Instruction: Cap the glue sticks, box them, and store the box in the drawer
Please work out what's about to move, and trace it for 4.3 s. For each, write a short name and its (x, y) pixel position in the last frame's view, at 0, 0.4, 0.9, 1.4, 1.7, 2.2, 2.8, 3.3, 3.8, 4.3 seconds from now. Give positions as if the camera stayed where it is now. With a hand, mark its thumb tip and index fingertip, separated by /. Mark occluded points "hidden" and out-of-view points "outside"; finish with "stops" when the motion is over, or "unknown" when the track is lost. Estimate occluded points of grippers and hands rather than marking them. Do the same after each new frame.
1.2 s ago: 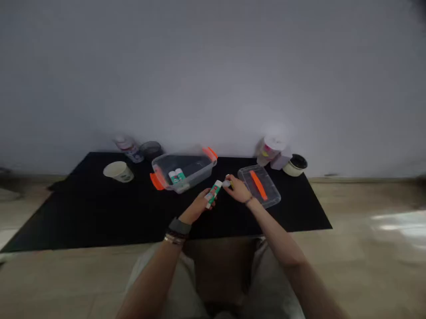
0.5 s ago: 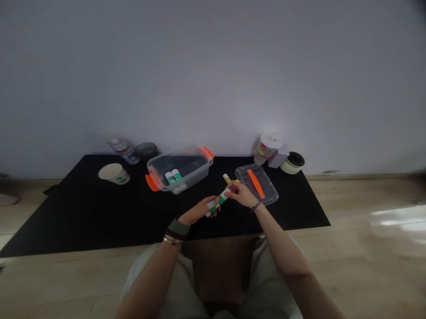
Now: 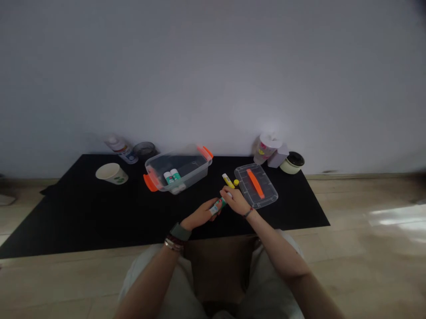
green glue stick: (218, 206) (219, 205) (220, 204) (218, 207) (221, 204) (218, 208) (219, 208) (205, 182) hidden hidden
white glue stick cap: (228, 196) (228, 196) (228, 195) (229, 195) (228, 194) (229, 196) (231, 195) (211, 172) hidden hidden
left hand: (223, 203)/(221, 211) (224, 204)/(222, 208) (224, 207)/(221, 205) (224, 203)/(222, 211) (226, 206)/(222, 206) (224, 204)/(224, 212) (224, 202)/(225, 210) (208, 182)/(206, 176) unknown
right hand: (221, 191)/(225, 198) (223, 191)/(220, 193) (224, 191)/(223, 198) (221, 193)/(224, 197) (224, 191)/(225, 197) (221, 194)/(226, 200) (223, 191)/(226, 198) (228, 186)/(225, 183) (223, 192)/(222, 187) (222, 193)/(223, 188)

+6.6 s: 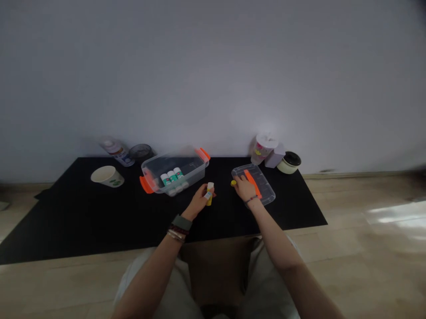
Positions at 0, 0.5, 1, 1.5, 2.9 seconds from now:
yellow glue stick: (210, 194) (209, 192) (214, 194) (213, 201) (221, 204)
yellow glue stick cap: (234, 183) (234, 185) (223, 185) (222, 193) (224, 196)
left hand: (217, 188)/(213, 189) (217, 191)/(213, 189) (220, 192)/(218, 193) (220, 196)/(222, 202) (226, 203)/(225, 203)
right hand: (235, 185)/(234, 178) (234, 187)/(234, 184) (223, 186)/(224, 185) (221, 190)/(225, 197) (225, 189)/(218, 183)

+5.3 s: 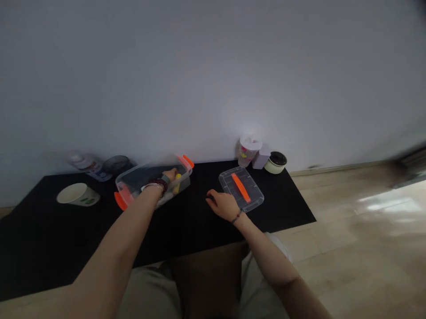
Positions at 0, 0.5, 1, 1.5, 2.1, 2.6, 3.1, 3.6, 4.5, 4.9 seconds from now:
green glue stick: (160, 185) (160, 185) (160, 185) (179, 189) (195, 202) (194, 205) (194, 205) (194, 205) hidden hidden
white glue stick cap: (158, 180) (158, 180) (158, 180) (178, 184) (195, 195) (194, 195) (194, 195) (194, 195) hidden hidden
yellow glue stick: hidden hidden (175, 185) (187, 190) (206, 203) (214, 203) (214, 203) (214, 203) hidden hidden
yellow glue stick cap: hidden hidden (172, 177) (185, 183) (205, 195) (213, 195) (213, 195) (213, 195) hidden hidden
clear plastic box with orange latches: (155, 183) (155, 183) (155, 184) (172, 188) (193, 198) (194, 199) (196, 199) (199, 200) (204, 202) (206, 201)
clear lid with orange handle: (241, 188) (241, 188) (241, 188) (241, 188) (240, 189) (241, 188) (248, 185) (243, 171) (204, 191) (205, 194)
right hand: (208, 200)/(207, 196) (208, 200)/(208, 199) (210, 200)/(210, 199) (225, 183)/(225, 184) (241, 186)/(243, 184) (239, 191)/(243, 185) (251, 186)/(254, 185) (238, 180)/(239, 171) (214, 194)/(211, 188) (212, 197)/(208, 191)

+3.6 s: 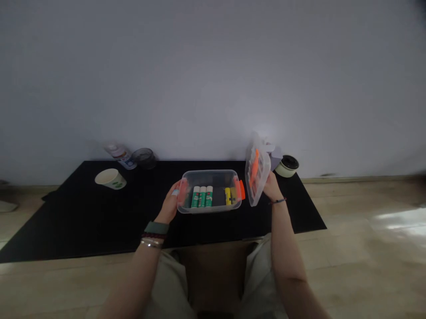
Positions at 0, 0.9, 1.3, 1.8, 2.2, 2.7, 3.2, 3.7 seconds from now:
clear plastic box with orange latches: (212, 193) (218, 195) (219, 194) (220, 195) (219, 194) (221, 195) (219, 196) (217, 193)
clear lid with orange handle: (256, 169) (219, 185) (219, 188) (219, 189) (219, 188) (222, 189) (220, 191) (217, 187)
right hand: (250, 177)/(252, 169) (227, 189)/(225, 183) (224, 192)/(222, 186) (223, 192)/(221, 186) (236, 177)/(235, 170) (234, 179)/(234, 169) (242, 177)/(245, 175) (239, 180)/(240, 176)

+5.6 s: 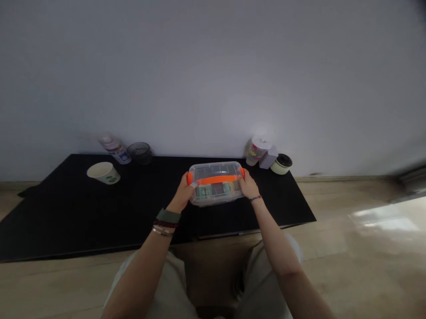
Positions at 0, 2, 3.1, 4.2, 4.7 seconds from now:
clear plastic box with orange latches: (216, 187) (218, 187) hidden (259, 260) (246, 260)
clear lid with orange handle: (216, 180) (218, 177) hidden (258, 253) (245, 255)
white drawer: hidden (255, 231) (250, 267) (261, 275) (261, 276)
left hand: (198, 182)/(191, 172) (207, 254)/(219, 240) (221, 287)/(224, 284) (223, 306)/(222, 300) (223, 313)/(221, 305)
right hand: (239, 176)/(241, 169) (253, 226)/(253, 226) unknown

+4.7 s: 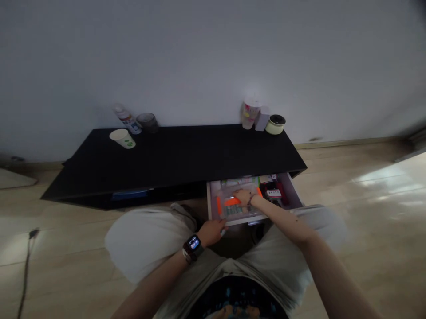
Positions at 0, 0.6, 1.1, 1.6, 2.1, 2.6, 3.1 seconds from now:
clear plastic box with orange latches: (243, 197) (233, 200) (229, 191) hidden hidden hidden hidden
clear lid with orange handle: (242, 194) (232, 198) (229, 188) hidden hidden hidden hidden
white drawer: (256, 207) (254, 205) (254, 195) (254, 181) (252, 178) stops
left hand: (226, 229)/(225, 227) (223, 227)/(227, 215) (221, 209)/(222, 187) (215, 190)/(219, 174) (211, 183)/(218, 173) (211, 185)/(218, 177) (184, 122)/(186, 111)

